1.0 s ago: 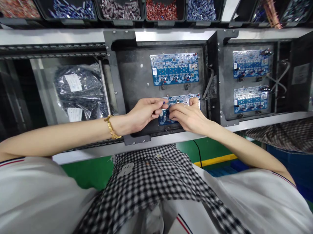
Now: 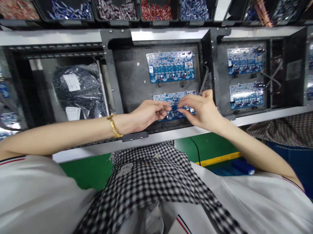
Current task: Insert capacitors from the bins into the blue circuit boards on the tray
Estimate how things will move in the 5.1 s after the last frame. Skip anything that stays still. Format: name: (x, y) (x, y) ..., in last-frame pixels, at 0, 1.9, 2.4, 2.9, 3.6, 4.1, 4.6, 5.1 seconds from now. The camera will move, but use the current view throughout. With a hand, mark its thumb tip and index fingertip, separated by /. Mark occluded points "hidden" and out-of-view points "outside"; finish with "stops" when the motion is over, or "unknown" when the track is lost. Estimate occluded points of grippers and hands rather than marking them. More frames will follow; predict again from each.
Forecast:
right hand: (179, 109)/(177, 109) (194, 108)/(191, 111) (191, 102)/(189, 103) (195, 91)/(191, 93) (191, 92)/(191, 94) (193, 91)/(191, 94) (190, 97)/(189, 96) (194, 91)/(194, 94)

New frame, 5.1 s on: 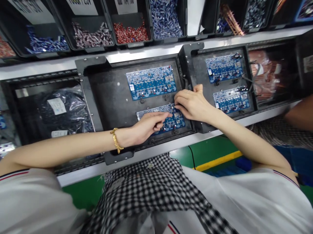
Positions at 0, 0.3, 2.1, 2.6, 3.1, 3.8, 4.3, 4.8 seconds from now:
left hand: (169, 114)/(172, 118) (165, 109)/(169, 117) unknown
right hand: (176, 105)/(177, 106) (172, 107)/(175, 107) (166, 67)/(164, 70) (163, 28)/(163, 26) (149, 2)/(162, 13) (165, 55)/(165, 60) (168, 63)/(165, 69) (165, 66)/(163, 71)

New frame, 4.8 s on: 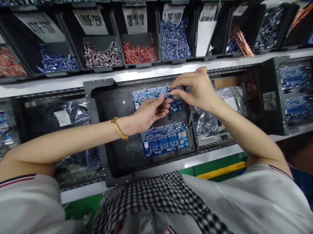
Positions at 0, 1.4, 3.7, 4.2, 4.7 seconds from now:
left hand: (165, 95)/(170, 101) (171, 126)/(174, 133) unknown
right hand: (172, 89)/(170, 92) (182, 123)/(183, 126) (176, 82)/(174, 86) (174, 82)/(172, 85) (173, 82)/(173, 86)

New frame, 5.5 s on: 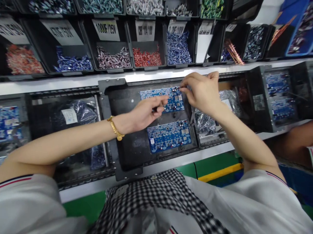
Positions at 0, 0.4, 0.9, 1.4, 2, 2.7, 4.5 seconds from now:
black tray with two blue circuit boards and tan pads: (11, 133) (11, 133) (11, 133) (11, 133) (11, 133) hidden (0, 156)
small bunch of black capacitors: (156, 109) (158, 114) (150, 118) (141, 129) (145, 124) hidden hidden
left hand: (164, 102)/(171, 101) (163, 106)/(168, 109) (153, 109)/(155, 115) (144, 119)/(144, 130) (148, 116)/(148, 125) (165, 133)/(170, 136) (67, 171)/(54, 185)
right hand: (182, 90)/(180, 90) (181, 92)/(179, 90) (155, 110)/(158, 109) (149, 106)/(146, 108) (150, 119)/(151, 117) (188, 127)/(189, 127) (152, 145)/(154, 145)

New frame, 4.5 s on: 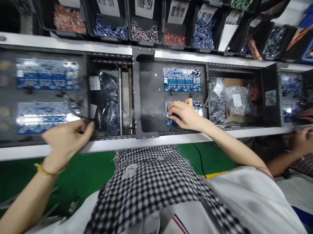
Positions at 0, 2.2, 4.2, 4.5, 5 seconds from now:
black tray with two blue circuit boards and tan pads: (42, 95) (34, 101) (20, 96) stops
left hand: (92, 123)/(79, 133) outside outside outside outside
right hand: (170, 115)/(170, 116) (102, 103)/(98, 88) (52, 83)/(63, 84) outside (21, 41)/(33, 49)

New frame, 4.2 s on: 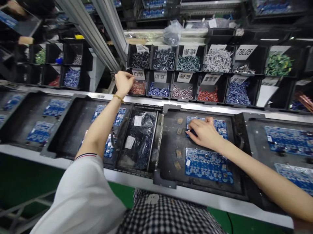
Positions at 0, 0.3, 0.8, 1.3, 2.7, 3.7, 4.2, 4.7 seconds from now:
left hand: (135, 77)/(134, 77) (170, 100)/(168, 100) (195, 127)/(190, 129) (196, 130)/(191, 132) (182, 123)/(187, 123) unknown
right hand: (188, 131)/(191, 131) (192, 114)/(191, 114) (201, 114)/(201, 116) (198, 117)/(196, 118) (188, 130)/(190, 133) (199, 144)/(200, 146) (197, 147)/(196, 150) (195, 148)/(194, 151)

